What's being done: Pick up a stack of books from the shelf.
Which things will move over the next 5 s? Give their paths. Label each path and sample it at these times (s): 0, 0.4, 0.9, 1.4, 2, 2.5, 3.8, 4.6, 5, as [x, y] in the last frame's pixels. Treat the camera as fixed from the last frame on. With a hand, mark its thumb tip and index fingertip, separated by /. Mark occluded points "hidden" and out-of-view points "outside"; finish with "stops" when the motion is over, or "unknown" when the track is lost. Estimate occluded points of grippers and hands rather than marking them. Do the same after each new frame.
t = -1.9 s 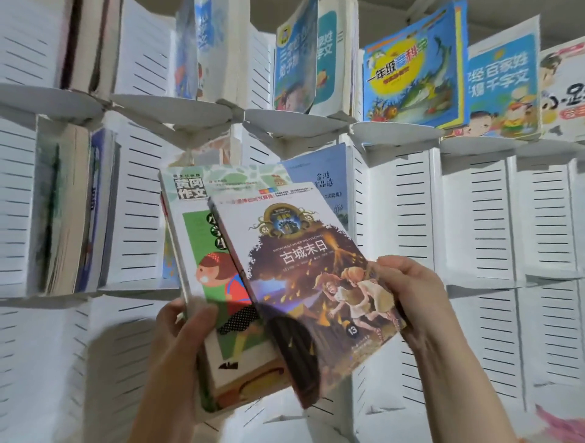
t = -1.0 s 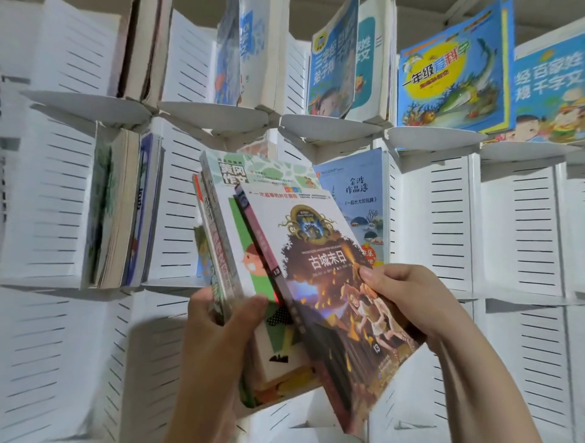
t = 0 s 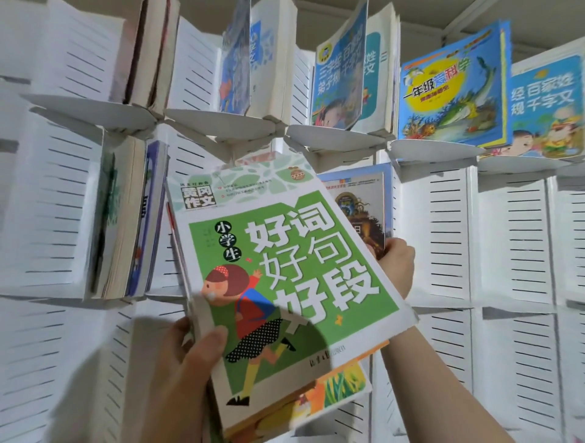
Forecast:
green and white book with running girl: [283, 279] [319, 293] [488, 299] [532, 239] [452, 238] [498, 243] [498, 243] hidden hidden
cream and orange book with bird: [288, 408] [323, 440] outside [549, 319] [537, 297] [528, 302] [515, 241] [542, 240] [542, 240]
pink composition book with windmill: hidden hidden hidden hidden hidden hidden [453, 285] [480, 297] [462, 285]
green and red number tracing workbook: hidden hidden hidden hidden hidden hidden hidden [477, 231] [472, 290]
green storybook with bear: [343, 384] [366, 413] [573, 423] [533, 394] [518, 376] [546, 385] hidden [446, 265] [423, 263]
left hand: [247, 353]/[230, 305] [277, 354]/[260, 320] [485, 362]/[415, 332] [471, 338]/[417, 313] [459, 315]/[419, 287] [472, 314]/[430, 267] [441, 292]/[418, 251] [477, 298]/[457, 270] [442, 303]/[454, 276]
right hand: [372, 246]/[386, 245] [405, 221]/[388, 225] [523, 321]/[493, 300] [541, 262]/[554, 261] [460, 266]/[487, 251] [501, 306]/[475, 286] [504, 257]/[519, 267] [475, 320]/[468, 305] [478, 305]/[489, 299]

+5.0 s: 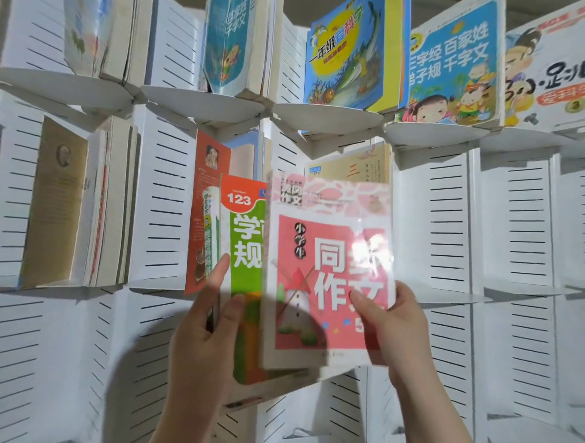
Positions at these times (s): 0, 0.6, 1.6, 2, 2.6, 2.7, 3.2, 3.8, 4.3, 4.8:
pink composition book with windmill: [329, 271] [405, 206] [340, 215] stops
green and red number tracing workbook: [249, 274] [248, 283] [266, 292] [379, 283] [543, 243] [532, 235] [464, 228] [569, 184] stops
green storybook with bear: [212, 242] [153, 241] [136, 252] [366, 298] [518, 290] [520, 291] outside outside outside [547, 236]
left hand: [249, 292]/[245, 257] [210, 294]/[206, 256] [218, 301]/[211, 257] [352, 305]/[310, 249] [415, 286]/[415, 236] [418, 287]/[417, 237] [447, 292]/[459, 255] [493, 278]/[485, 240] [470, 268]/[440, 231] [463, 284]/[462, 246]
right hand: [348, 294]/[366, 288] [413, 223]/[452, 219] [313, 298]/[327, 284] [394, 294]/[400, 289] [562, 253]/[574, 261] [551, 247]/[557, 252] [478, 247]/[492, 245] [576, 288]/[514, 291] [534, 280]/[522, 272] [490, 258]/[497, 251]

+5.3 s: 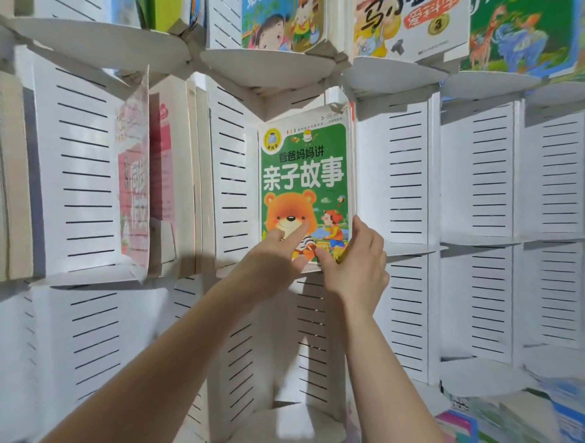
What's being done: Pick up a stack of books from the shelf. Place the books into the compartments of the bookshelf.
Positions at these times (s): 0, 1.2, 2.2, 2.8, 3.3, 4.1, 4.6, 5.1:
green storybook with bear: [305, 187] [288, 156] stops
right hand: [320, 243]/[357, 212] outside unknown

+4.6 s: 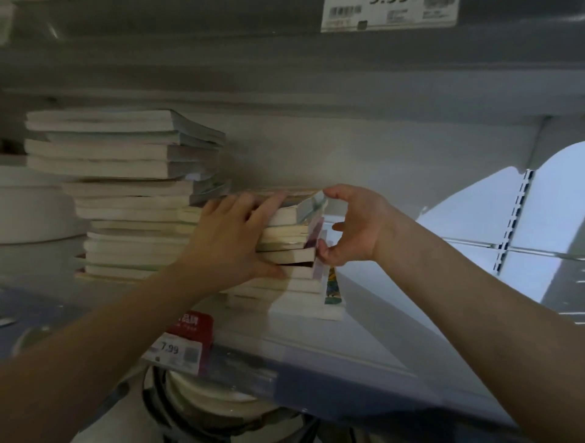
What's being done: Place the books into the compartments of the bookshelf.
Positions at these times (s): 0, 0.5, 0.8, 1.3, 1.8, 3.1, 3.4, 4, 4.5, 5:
orange animal book with owl: [279, 206] [277, 202] [269, 209] [324, 220] [379, 246] hidden hidden hidden hidden hidden
mint writing book with colored squares: hidden hidden hidden [319, 254] [364, 338] hidden hidden hidden hidden hidden
left hand: [284, 278]/[276, 192] [285, 270]/[278, 190] [287, 270]/[283, 196] [246, 328]/[244, 266] [247, 267]/[294, 270] unknown
right hand: [317, 196]/[322, 221] [304, 168]/[312, 210] [278, 213]/[289, 226] [345, 229]/[333, 245] [430, 278]/[424, 245] unknown

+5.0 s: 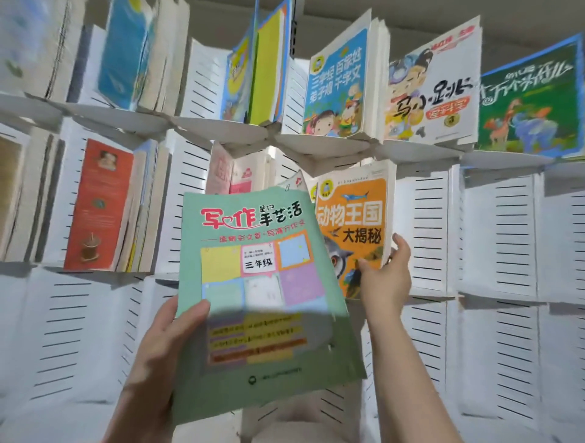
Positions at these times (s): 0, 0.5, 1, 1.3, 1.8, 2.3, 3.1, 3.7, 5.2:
mint writing book with colored squares: [261, 297] [269, 303] [391, 314] [532, 342] [555, 326] [523, 299] [541, 253] [446, 232] [494, 196]
lime green book with snowman: hidden hidden hidden hidden hidden hidden [503, 304] [490, 309] [476, 232]
teal book with rabbit and dark band: hidden hidden hidden hidden [468, 282] [462, 284] [402, 274] [395, 281] [437, 278]
left hand: [223, 315]/[228, 288] [223, 336]/[236, 294] [326, 316]/[341, 306] [477, 352]/[435, 320] [464, 308]/[452, 307] [459, 305]/[452, 291] [402, 298]/[409, 287] [396, 302]/[398, 287] [399, 289]/[397, 270]
right hand: [363, 258]/[389, 234] [365, 249]/[392, 241] [483, 286]/[411, 308] outside/[526, 312] [580, 339]/[531, 322] [531, 315]/[500, 304] [544, 279]/[554, 271] [456, 262]/[480, 241] [490, 258]/[489, 252]

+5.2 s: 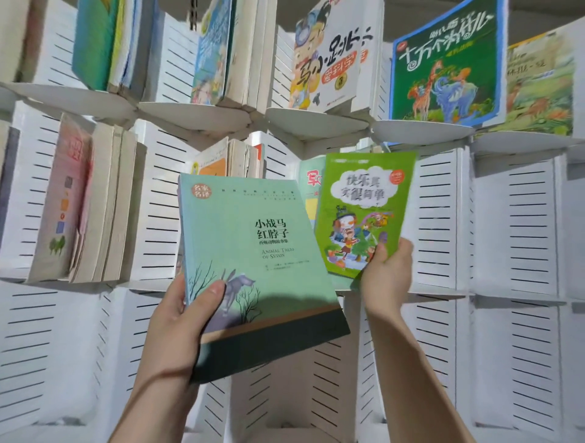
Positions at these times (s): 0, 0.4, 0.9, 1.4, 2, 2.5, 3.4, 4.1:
lime green book with snowman: [361, 215] [332, 216] [343, 214] [320, 221] stops
teal book with rabbit and dark band: [261, 269] [283, 272] [286, 276] [296, 275] [386, 218] [337, 215] [310, 217] [310, 217]
pink Alice in Wonderland book: hidden [203, 245] [210, 247] [226, 251] [242, 284] [255, 289] [388, 269] [439, 226]
left hand: [222, 284]/[228, 260] [248, 290]/[243, 263] [254, 291]/[244, 268] [273, 281]/[260, 270] [211, 293]/[212, 273] [218, 290]/[220, 275] [357, 270]/[363, 270] [439, 265]/[434, 251]
right hand: [387, 246]/[391, 239] [357, 262]/[379, 238] [369, 246]/[372, 216] [314, 289]/[315, 286] [393, 234]/[413, 236] [345, 247]/[374, 217] [446, 318]/[433, 314] [455, 270]/[458, 273]

